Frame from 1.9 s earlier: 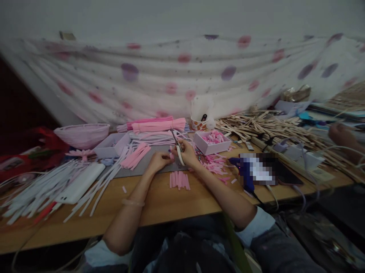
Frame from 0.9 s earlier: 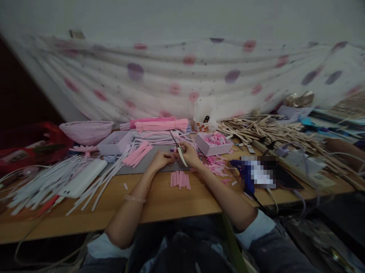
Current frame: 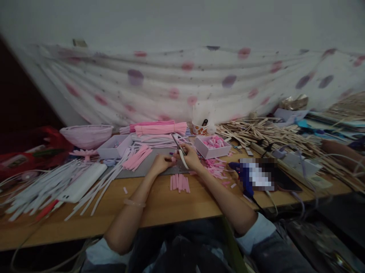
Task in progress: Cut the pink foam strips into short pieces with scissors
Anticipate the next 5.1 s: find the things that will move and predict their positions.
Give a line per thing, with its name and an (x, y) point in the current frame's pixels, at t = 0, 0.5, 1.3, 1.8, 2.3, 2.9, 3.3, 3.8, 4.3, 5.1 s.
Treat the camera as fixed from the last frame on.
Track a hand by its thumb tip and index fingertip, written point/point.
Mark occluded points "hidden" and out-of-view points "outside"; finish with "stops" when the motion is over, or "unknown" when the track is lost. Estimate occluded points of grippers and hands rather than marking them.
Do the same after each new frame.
left hand: (176, 163)/(174, 165) (176, 163)/(175, 165) (176, 159)/(176, 160) (170, 149)/(171, 150) (174, 153)/(173, 153) (173, 154)/(173, 154) (171, 151)/(171, 152) (169, 151)/(171, 153) stops

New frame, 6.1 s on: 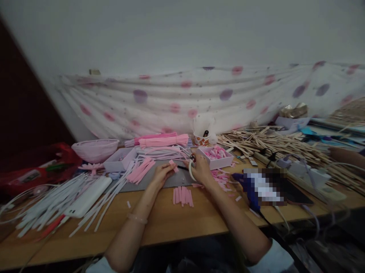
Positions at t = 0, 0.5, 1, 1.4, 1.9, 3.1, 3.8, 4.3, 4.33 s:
white-handled scissors: (191, 163) (217, 191) (211, 196) (210, 194) (210, 191) (209, 191) (207, 191) (208, 196) (208, 196)
short pink foam piece: (173, 165) (170, 185) (173, 187) (167, 181) hidden hidden hidden hidden hidden
long pink foam strip: hidden hidden hidden hidden hidden hidden (154, 163) (182, 172) (183, 172)
left hand: (176, 166)/(176, 165) (173, 192)/(167, 191) (178, 192)/(169, 196) (170, 185)/(164, 190) (145, 172)/(146, 172) (140, 163)/(144, 163) (160, 154)/(156, 155) (184, 169)/(182, 170) (185, 170)/(184, 171)
right hand: (186, 162)/(191, 156) (213, 189)/(212, 181) (212, 194)/(211, 184) (213, 193)/(212, 183) (211, 194)/(212, 183) (207, 194)/(210, 184) (207, 192)/(207, 187) (181, 157)/(183, 164) (182, 157)/(184, 164)

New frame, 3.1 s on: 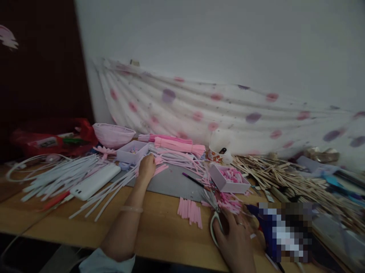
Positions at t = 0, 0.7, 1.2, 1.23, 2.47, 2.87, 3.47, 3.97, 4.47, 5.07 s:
long pink foam strip: hidden (169, 167) (197, 186) (197, 186) (211, 172) (210, 172) (206, 173) (204, 169) (203, 172) (211, 169)
left hand: (152, 161)/(155, 162) (179, 159)/(173, 159) (202, 184)/(197, 183) (202, 185)/(198, 184) unknown
right hand: (217, 218)/(222, 208) (221, 217)/(221, 211) (200, 170)/(199, 177) (201, 170)/(200, 177) (209, 168)/(208, 177) (206, 170)/(205, 177) (202, 171)/(202, 179) (198, 175)/(199, 181) (198, 174)/(199, 180) (205, 170)/(205, 175)

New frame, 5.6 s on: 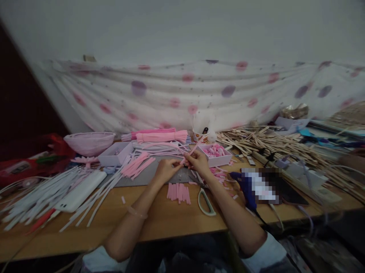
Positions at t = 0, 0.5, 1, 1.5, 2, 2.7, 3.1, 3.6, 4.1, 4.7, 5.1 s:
long pink foam strip: (192, 150) (191, 152) (182, 155) (180, 157) (181, 156) (185, 155) (188, 152) (189, 152) (189, 153) (188, 154) (186, 153)
left hand: (182, 165)/(183, 164) (182, 165)/(183, 167) (180, 167)/(181, 160) (178, 168)/(179, 165) (180, 169)/(180, 161) (182, 169)/(181, 162) (178, 163)/(178, 164) (178, 158)/(178, 157) stops
right hand: (184, 153)/(187, 157) (183, 154)/(186, 158) (175, 162)/(179, 165) (176, 162)/(179, 167) (176, 164)/(180, 167) (178, 161)/(180, 163) (181, 158)/(183, 159) (182, 154)/(184, 156) (185, 151)/(186, 153) stops

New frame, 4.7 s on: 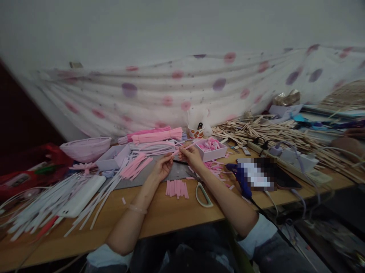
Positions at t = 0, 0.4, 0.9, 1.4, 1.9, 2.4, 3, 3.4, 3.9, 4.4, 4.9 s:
white-handled scissors: (202, 186) (202, 186) (202, 186) (202, 186) (202, 186) (202, 184) (202, 161) (193, 156) (176, 158) (174, 159) (173, 160)
long pink foam strip: (182, 150) (181, 150) (180, 151) (181, 154) (181, 156) (162, 145) (160, 145) (162, 147) (164, 146) (167, 148) hidden
left hand: (171, 158)/(170, 154) (172, 158)/(173, 154) (171, 156)/(170, 155) (173, 158)/(173, 156) (175, 167)/(174, 169) (166, 154)/(166, 155) (164, 155)/(164, 156) (165, 155)/(165, 156) (163, 153)/(164, 153) (166, 154)/(167, 156) (165, 155)/(168, 156)
right hand: (180, 148)/(181, 149) (180, 148)/(183, 149) (179, 149)/(181, 151) (174, 157)/(178, 157) (171, 161)/(176, 162) (203, 187)/(208, 187) (209, 169)/(204, 168) (197, 158)/(191, 163) (173, 169)/(177, 153) (171, 165)/(173, 157) (171, 163)/(173, 162)

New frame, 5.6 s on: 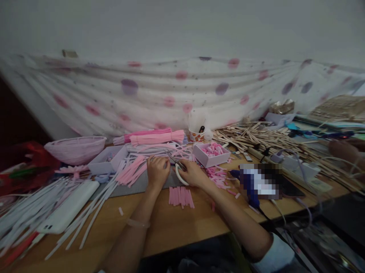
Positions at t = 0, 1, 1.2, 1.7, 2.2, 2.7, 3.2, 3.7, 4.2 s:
white-handled scissors: (177, 166) (204, 187) stops
long pink foam strip: hidden hidden hidden hidden (191, 156) (176, 159) (177, 159) (176, 158) (174, 157)
left hand: (169, 161)/(171, 163) (165, 157)/(165, 159) (167, 158)/(167, 160) (173, 159)/(173, 160) (175, 160)/(174, 162) (179, 163)/(178, 164) (180, 164)/(180, 163) (179, 163)/(179, 162) (176, 161)/(175, 161)
right hand: (177, 168)/(177, 170) (204, 174)/(207, 176) (196, 160)/(195, 160) (194, 155)/(193, 156) (192, 154)/(191, 156) (177, 158)/(180, 161) (177, 158)/(180, 161) (177, 159)/(179, 160) (177, 170)/(180, 169)

